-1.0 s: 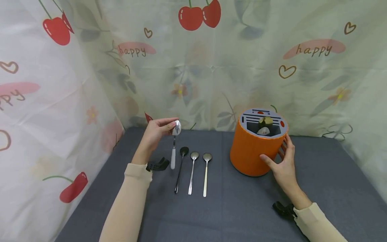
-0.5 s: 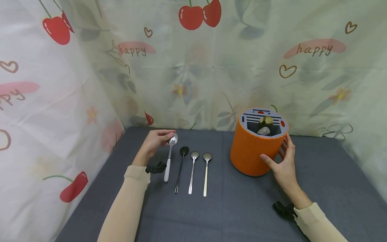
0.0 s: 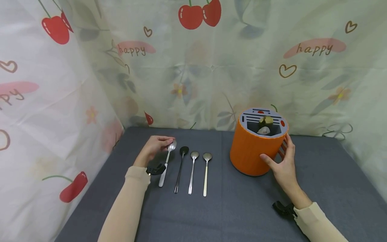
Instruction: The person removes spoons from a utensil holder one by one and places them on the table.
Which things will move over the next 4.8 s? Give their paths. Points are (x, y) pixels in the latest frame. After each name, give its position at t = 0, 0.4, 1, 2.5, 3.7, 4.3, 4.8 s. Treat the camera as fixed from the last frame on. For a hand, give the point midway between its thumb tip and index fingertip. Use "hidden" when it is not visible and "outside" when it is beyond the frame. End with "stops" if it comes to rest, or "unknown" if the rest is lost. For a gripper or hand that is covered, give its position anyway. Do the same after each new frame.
left hand: (174, 139) (175, 141) (175, 144) (174, 148) (177, 134) (187, 122) (199, 119)

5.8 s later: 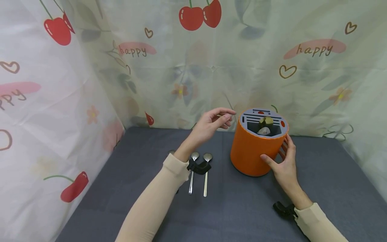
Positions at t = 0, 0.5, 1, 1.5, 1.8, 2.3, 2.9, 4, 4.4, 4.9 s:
white-handled steel spoon: (264, 132) (264, 132) (264, 132) (264, 132) (264, 132) (265, 132) (261, 131) (246, 121) (227, 111) (204, 113)
left hand: (232, 115) (238, 116) (248, 117) (263, 122) (267, 128) (264, 132) (259, 119) (234, 103) (213, 93) (197, 97)

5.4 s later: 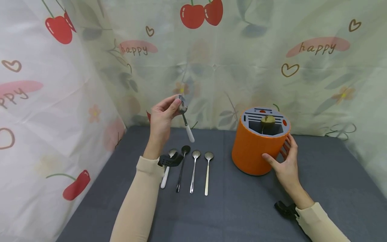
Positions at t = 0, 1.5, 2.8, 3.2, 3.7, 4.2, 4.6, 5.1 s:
white-handled steel spoon: (185, 120) (156, 158) (156, 166) stops
left hand: (181, 100) (163, 136) (165, 146) (165, 145) (160, 142) (163, 129) (173, 123) (184, 117)

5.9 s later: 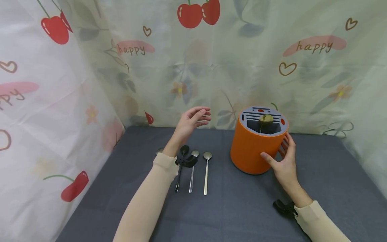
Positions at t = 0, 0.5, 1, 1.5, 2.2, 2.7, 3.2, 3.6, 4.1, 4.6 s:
gold spoon with dark handle: (266, 121) (266, 121) (266, 121) (266, 121) (266, 121) (265, 124) (263, 123) (261, 125) (253, 120) (247, 112)
left hand: (207, 111) (220, 110) (239, 111) (258, 110) (269, 119) (267, 113) (264, 111) (261, 110) (252, 104) (237, 90)

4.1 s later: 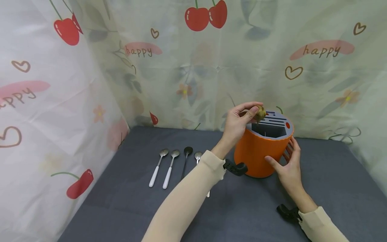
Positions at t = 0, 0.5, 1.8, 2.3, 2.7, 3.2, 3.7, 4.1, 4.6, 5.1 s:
gold spoon with dark handle: (258, 123) (252, 115) (213, 118) (198, 121) (186, 123) (170, 127) (159, 134) (152, 145) (149, 153) (147, 158)
left hand: (257, 107) (243, 92) (215, 97) (201, 100) (188, 101) (172, 103) (165, 112) (161, 122) (158, 131) (156, 140)

